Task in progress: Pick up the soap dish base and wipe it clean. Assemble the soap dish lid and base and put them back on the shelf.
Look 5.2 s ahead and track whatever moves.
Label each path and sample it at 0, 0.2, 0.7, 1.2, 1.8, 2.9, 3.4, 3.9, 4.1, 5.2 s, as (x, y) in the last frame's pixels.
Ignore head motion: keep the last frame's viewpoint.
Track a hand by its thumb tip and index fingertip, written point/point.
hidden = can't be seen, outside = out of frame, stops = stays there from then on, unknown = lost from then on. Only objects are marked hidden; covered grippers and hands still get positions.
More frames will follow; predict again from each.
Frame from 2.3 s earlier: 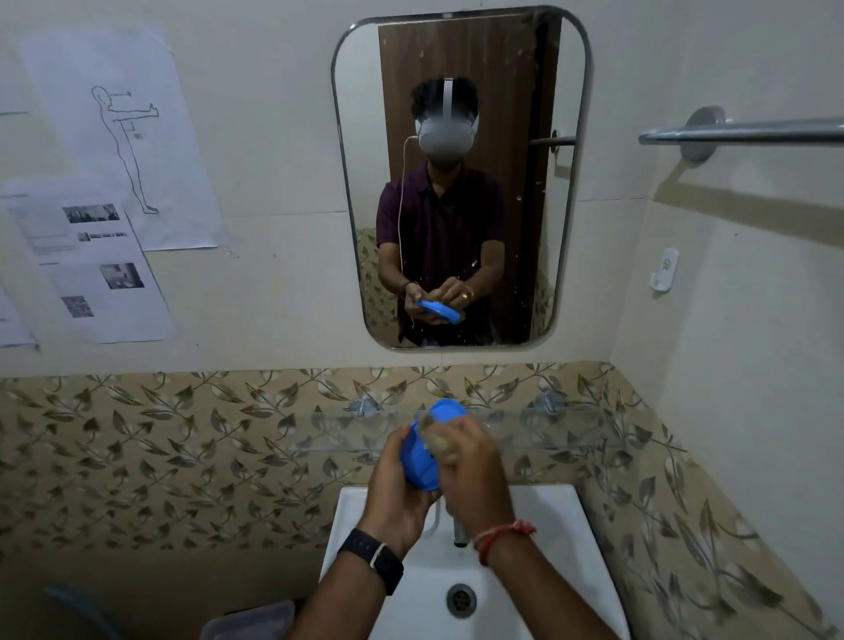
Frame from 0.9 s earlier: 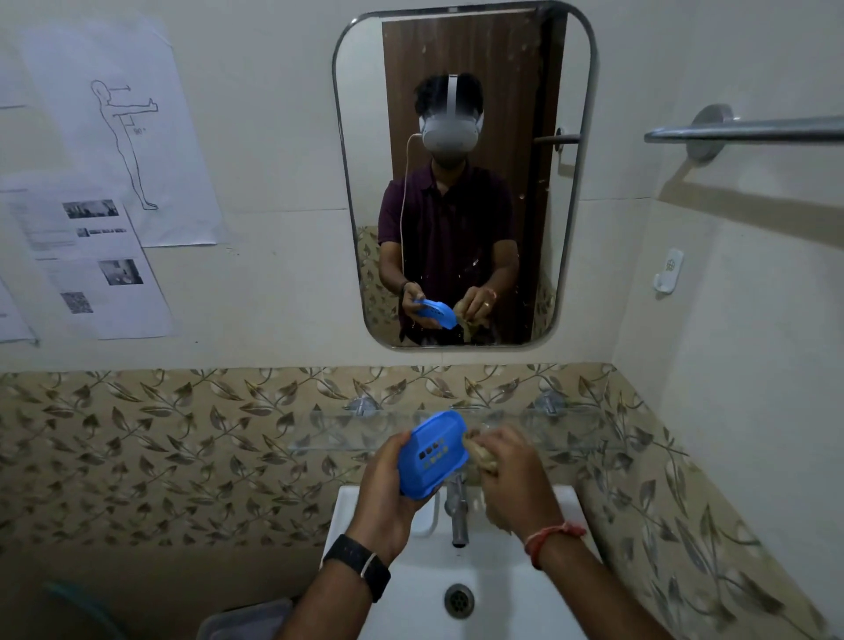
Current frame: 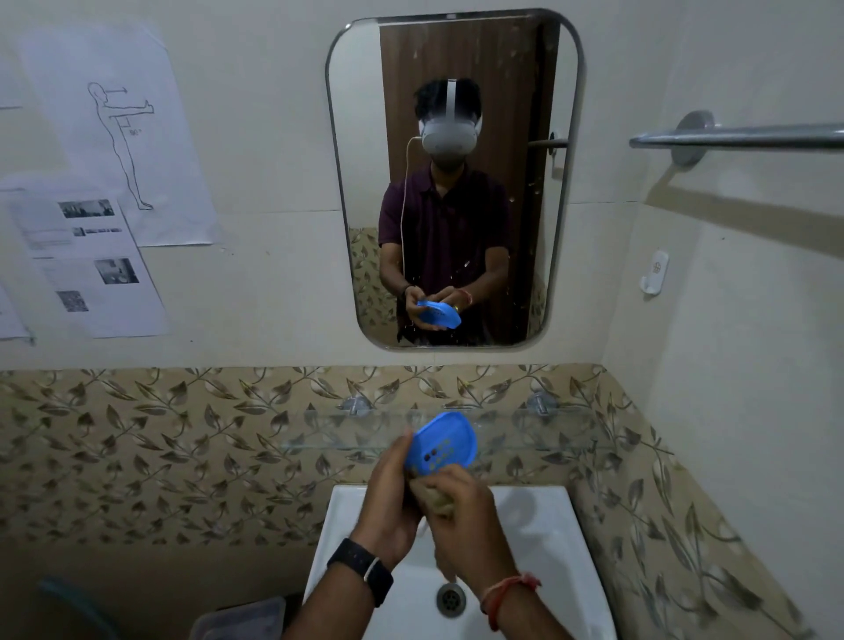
blue soap dish base: (440, 447) (433, 458) (399, 486) (383, 489) (391, 493) (411, 497) (395, 538) (385, 527) (389, 522) (386, 493)
white patterned soap dish lid: (414, 510) (414, 510) (414, 510) (414, 510) (414, 510) (414, 510) (414, 510) (414, 510) (414, 510) (410, 572)
olive brown cloth: (434, 499) (486, 474) (431, 527) (423, 545) (432, 505) (438, 560) (534, 529) (532, 513) (531, 508) (545, 518)
left hand: (415, 433)/(436, 441) (416, 439)/(428, 440) (401, 440)/(415, 449) (394, 437)/(407, 436) (399, 441)/(423, 440) (389, 483)/(415, 488) (371, 523)/(387, 523) (369, 519)/(386, 522) (373, 510)/(396, 509) (362, 481)/(384, 486)
right hand: (421, 492)/(409, 485) (486, 447)/(482, 439) (411, 499)/(396, 488) (398, 524)/(379, 515) (427, 472)/(408, 476) (442, 518)/(444, 521) (536, 511)/(529, 519) unknown

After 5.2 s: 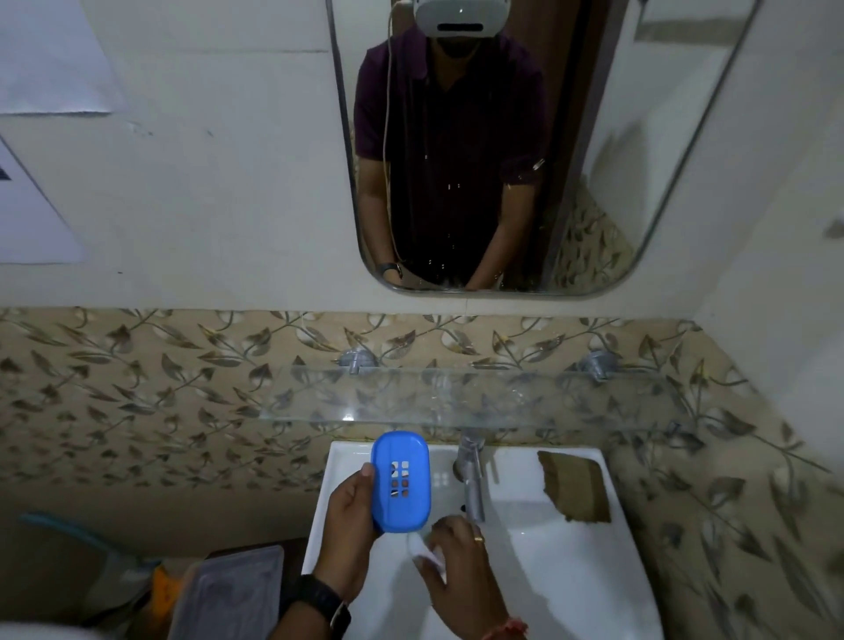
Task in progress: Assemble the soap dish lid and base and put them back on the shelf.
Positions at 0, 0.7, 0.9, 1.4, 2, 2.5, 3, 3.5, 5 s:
blue soap dish base: (401, 482) (438, 520) (449, 526) (460, 533) (478, 539) (469, 535) (437, 492) (493, 472) (473, 392)
white patterned soap dish lid: (423, 546) (503, 603) (509, 559) (500, 551) (517, 537) (510, 544) (465, 477) (499, 450) (474, 368)
left hand: (369, 467)/(398, 472) (402, 516)/(438, 518) (429, 526)/(464, 526) (459, 536)/(492, 526) (478, 541)/(507, 525) outside/(523, 538) (504, 539)/(465, 496) (484, 503)/(446, 437) (510, 423)/(509, 401)
right hand: (342, 520)/(353, 514) (512, 591)/(513, 515) (518, 518)/(532, 496) (510, 501)/(513, 487) (481, 561)/(530, 485) (508, 524)/(527, 494) (496, 553)/(515, 520) (547, 469)/(558, 464) (580, 383)/(585, 368)

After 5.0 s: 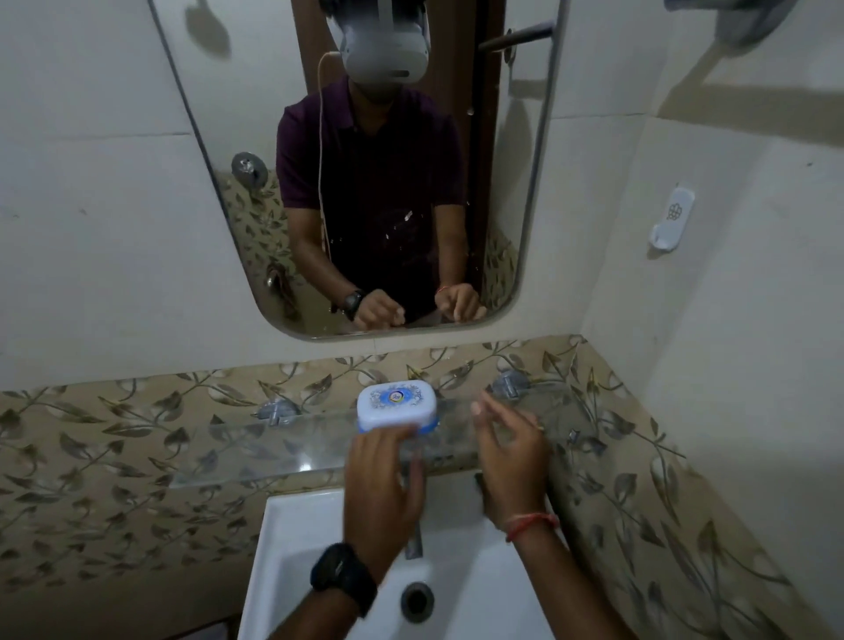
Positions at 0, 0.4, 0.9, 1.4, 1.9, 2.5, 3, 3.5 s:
olive brown cloth: (483, 494) (483, 494) (463, 537) (436, 595) outside outside outside outside
left hand: (418, 455)/(416, 433) (509, 527)/(511, 531) unknown
right hand: (477, 407)/(484, 392) (548, 555)/(544, 549) unknown

